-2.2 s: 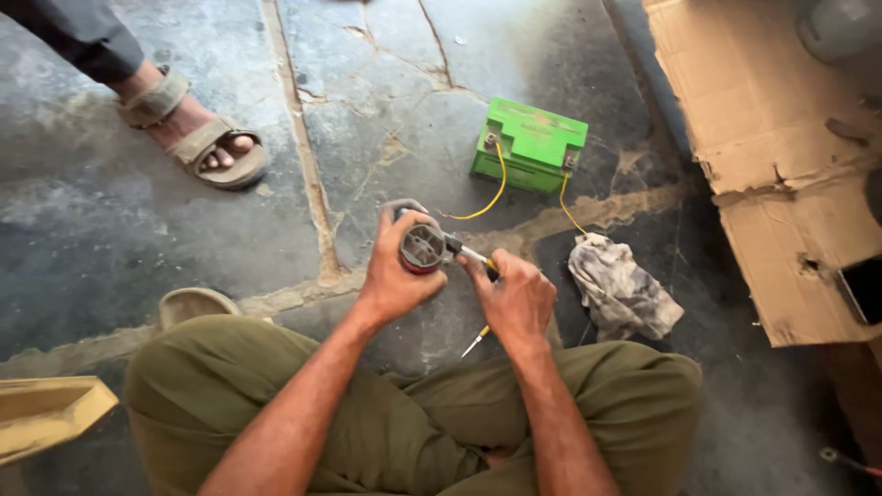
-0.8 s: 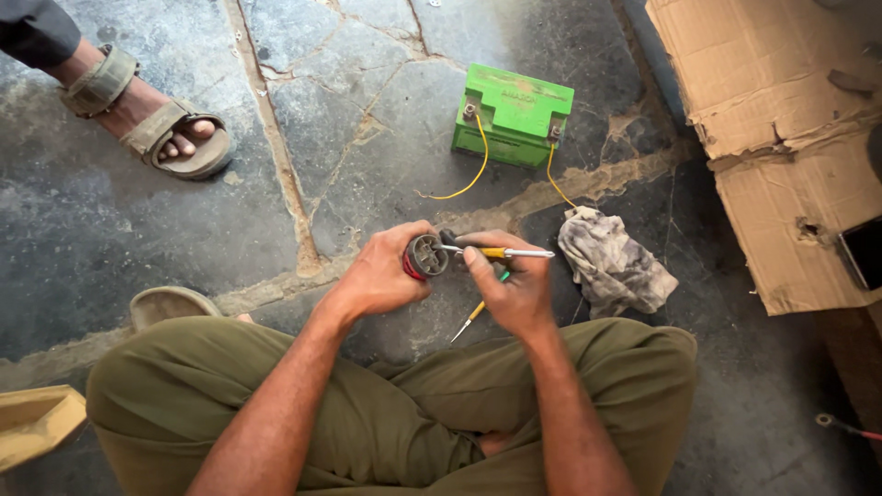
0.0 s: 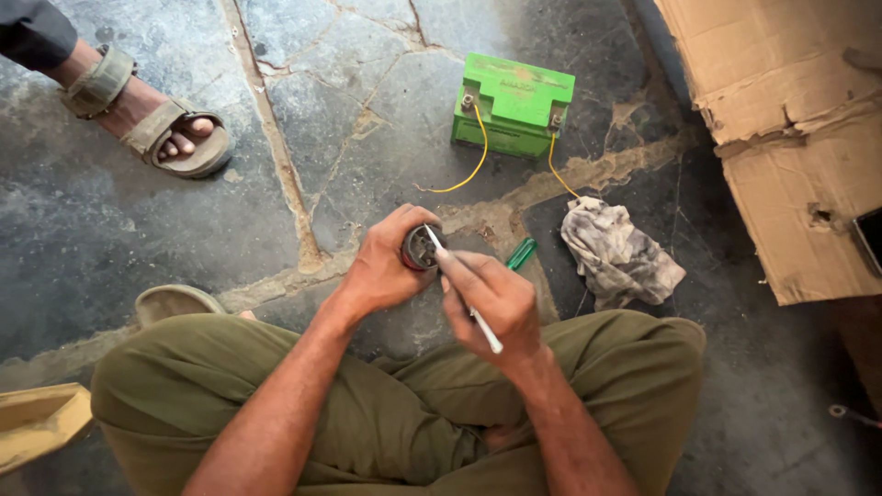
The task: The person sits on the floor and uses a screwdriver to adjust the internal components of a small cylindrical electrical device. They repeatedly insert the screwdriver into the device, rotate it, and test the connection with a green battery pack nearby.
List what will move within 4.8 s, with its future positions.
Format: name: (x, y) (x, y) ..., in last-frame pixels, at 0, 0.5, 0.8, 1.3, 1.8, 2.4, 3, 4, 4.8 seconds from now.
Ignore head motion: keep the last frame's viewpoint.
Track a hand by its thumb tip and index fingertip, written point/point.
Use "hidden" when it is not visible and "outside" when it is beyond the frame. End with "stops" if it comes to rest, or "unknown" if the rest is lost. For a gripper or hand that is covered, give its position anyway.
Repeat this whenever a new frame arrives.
red and grey cylindrical device: (420, 247) (428, 250) (430, 256) (437, 271) (434, 265) (436, 271) (435, 267) (431, 256) (433, 255)
thin yellow and silver screwdriver: (460, 288) (488, 286) (490, 278) (504, 268) (509, 267) (513, 284) (528, 273) (514, 285) (497, 299)
left hand: (437, 263)/(436, 230) (438, 262)/(437, 229) (439, 270)/(442, 236) (439, 281)/(448, 250) (439, 282)/(445, 243) (444, 286)/(446, 250) (441, 282)/(444, 244) (445, 269)/(441, 235) (446, 270)/(441, 235)
right hand: (449, 279)/(444, 254) (469, 266)/(464, 254) (469, 258)/(461, 252) (476, 254)/(468, 258) (485, 250)/(479, 256) (481, 275)/(471, 266) (497, 266)/(481, 266) (482, 267)/(471, 274) (460, 285)/(464, 280)

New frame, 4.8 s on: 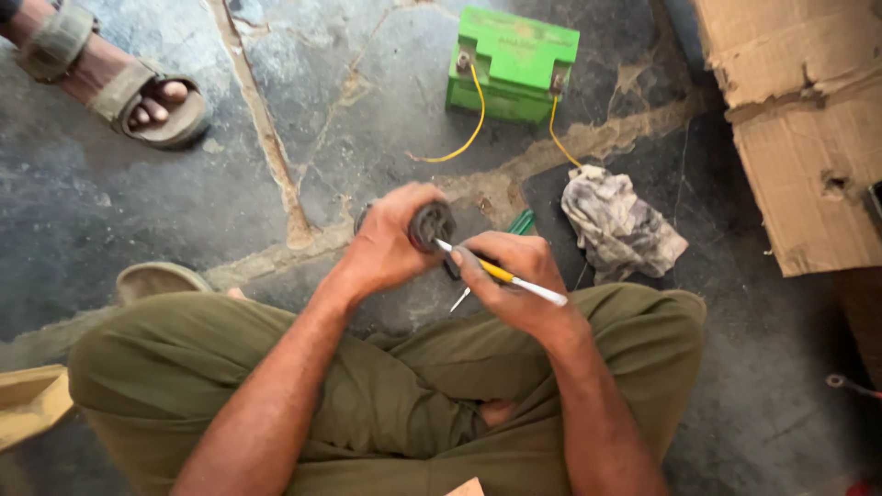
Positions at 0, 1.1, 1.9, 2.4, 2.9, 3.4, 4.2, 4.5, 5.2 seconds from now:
red and grey cylindrical device: (430, 226) (424, 221) (404, 200) (419, 226) (399, 230) (395, 233) (412, 211) (434, 204) (433, 219)
thin yellow and silver screwdriver: (498, 273) (506, 260) (473, 251) stops
yellow battery wire: (475, 134) (475, 134) (475, 134) (479, 119) (482, 107) (476, 107) (482, 103) (471, 105) (471, 115)
left hand: (444, 242)/(439, 205) (442, 237)/(435, 198) (432, 214)/(400, 166) (436, 247)/(415, 181) (427, 242)/(398, 189) (422, 242)/(390, 189) (446, 225)/(400, 170) (457, 233)/(416, 167) (458, 244)/(426, 182)
right hand: (459, 258)/(463, 253) (474, 242)/(477, 238) (467, 213)/(459, 167) (447, 190)/(441, 158) (460, 171)/(451, 152) (453, 169)/(460, 157) (456, 169)/(463, 151) (464, 169)/(464, 156) (450, 192)/(442, 181)

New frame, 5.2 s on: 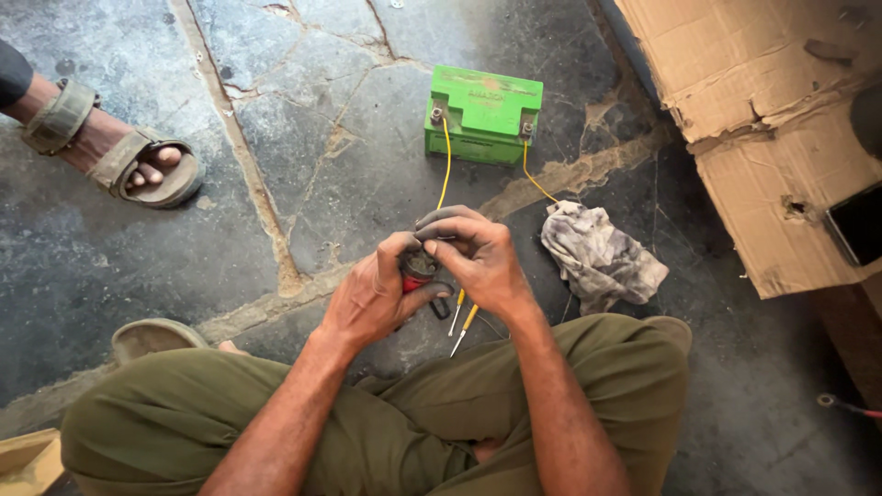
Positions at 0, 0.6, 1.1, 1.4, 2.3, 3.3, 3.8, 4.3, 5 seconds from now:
red and grey cylindrical device: (416, 271) (412, 268) (415, 266) (411, 262) (420, 251) (435, 240) stops
yellow battery wire: (528, 175) (528, 175) (513, 180) (484, 179) (495, 182) stops
left hand: (442, 293)/(407, 237) (438, 280)/(397, 238) (441, 280)/(400, 240) (435, 276)/(394, 236) (441, 261)/(405, 226) (452, 253)/(421, 217) stops
right hand: (431, 245)/(422, 235) (472, 217)/(473, 200) (492, 222)/(521, 187) (465, 220)/(461, 229) (460, 223)/(457, 215) (455, 221)/(455, 219) stops

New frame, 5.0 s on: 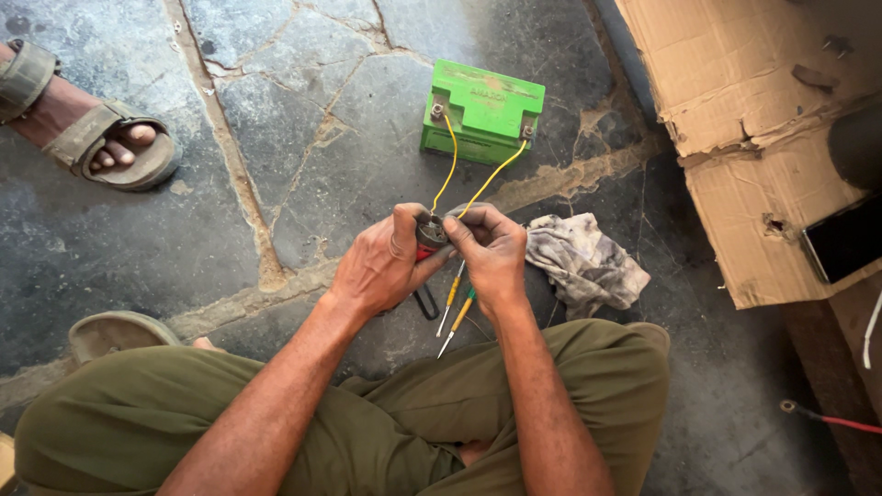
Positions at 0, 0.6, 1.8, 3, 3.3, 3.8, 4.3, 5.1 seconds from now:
red and grey cylindrical device: (430, 240) (431, 238) (429, 242) (429, 242) (429, 241) (440, 260) (443, 256) (447, 275)
yellow battery wire: (455, 163) (454, 162) (455, 162) (455, 162) (455, 161) (450, 173) (451, 171) (447, 179)
left hand: (446, 254)/(417, 215) (448, 254)/(417, 214) (447, 256)/(417, 215) (446, 257)/(416, 217) (447, 254)/(416, 215) (466, 263)/(424, 232) (472, 262)/(427, 230) (473, 298)/(433, 251)
right hand: (447, 222)/(451, 221) (457, 216)/(455, 214) (446, 223)/(450, 222) (446, 224)/(450, 223) (446, 223)/(451, 221) (454, 234)/(459, 230) (465, 218)/(467, 215) (458, 242)/(467, 233)

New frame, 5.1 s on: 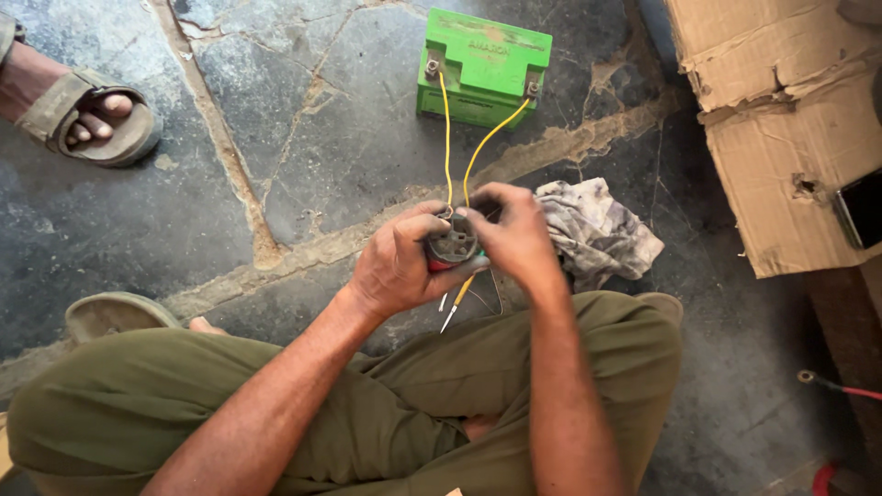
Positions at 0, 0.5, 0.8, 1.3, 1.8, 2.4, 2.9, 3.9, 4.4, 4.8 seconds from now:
red and grey cylindrical device: (449, 245) (458, 250) (455, 242) (432, 216) (431, 213) (428, 212) (427, 213) (433, 217) (434, 218) (436, 211)
yellow battery wire: (448, 141) (455, 145) (461, 132) (465, 126) (466, 127) (465, 128) (468, 127) (460, 138) (455, 132) (456, 126)
yellow battery wire: (482, 145) (493, 138) (491, 133) (494, 132) (493, 133) (494, 134) (493, 134) (488, 135) (490, 127) (506, 143)
left hand: (477, 270)/(434, 219) (481, 276)/(444, 225) (479, 270)/(443, 218) (461, 236)/(430, 198) (461, 233)/(435, 197) (459, 236)/(436, 207) (461, 233)/(436, 208) (452, 238)/(455, 220) (448, 244)/(458, 226) (449, 235)/(458, 222)
right hand: (462, 210)/(471, 201) (474, 184)/(469, 199) (475, 185)/(472, 193) (465, 194)/(461, 193) (473, 190)/(465, 186) (468, 196)/(463, 190) (466, 193)/(463, 190) (477, 199)/(488, 180) (481, 183)/(486, 177) (468, 191)/(481, 170)

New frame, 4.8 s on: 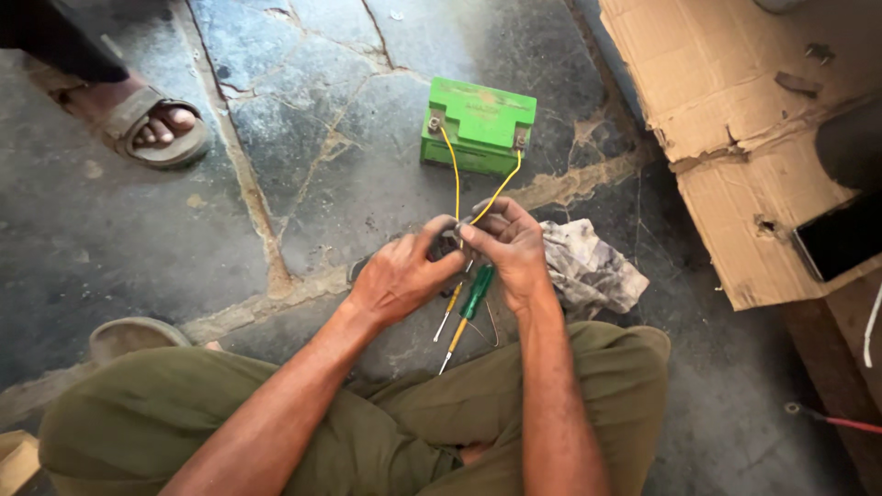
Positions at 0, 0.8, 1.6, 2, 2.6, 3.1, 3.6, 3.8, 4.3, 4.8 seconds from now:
red and grey cylindrical device: (437, 248) (444, 239) (462, 229) (459, 226) stops
yellow battery wire: (500, 189) (531, 187) stops
left hand: (448, 270)/(457, 258) (455, 251)/(462, 252) (473, 243)/(483, 241) (473, 240)/(492, 237) (474, 238)/(490, 239) (476, 243)/(493, 240) (475, 243)/(491, 238) (474, 243)/(491, 239) (473, 242)/(488, 238) (468, 237)/(485, 236)
right hand: (466, 231)/(478, 212) (496, 219)/(510, 204) (500, 219)/(519, 205) (505, 218)/(518, 203) (505, 220)/(517, 205) (504, 221)/(517, 205) (500, 221)/(515, 207) (499, 222)/(510, 202) (499, 222)/(512, 207) (497, 222)/(511, 212)

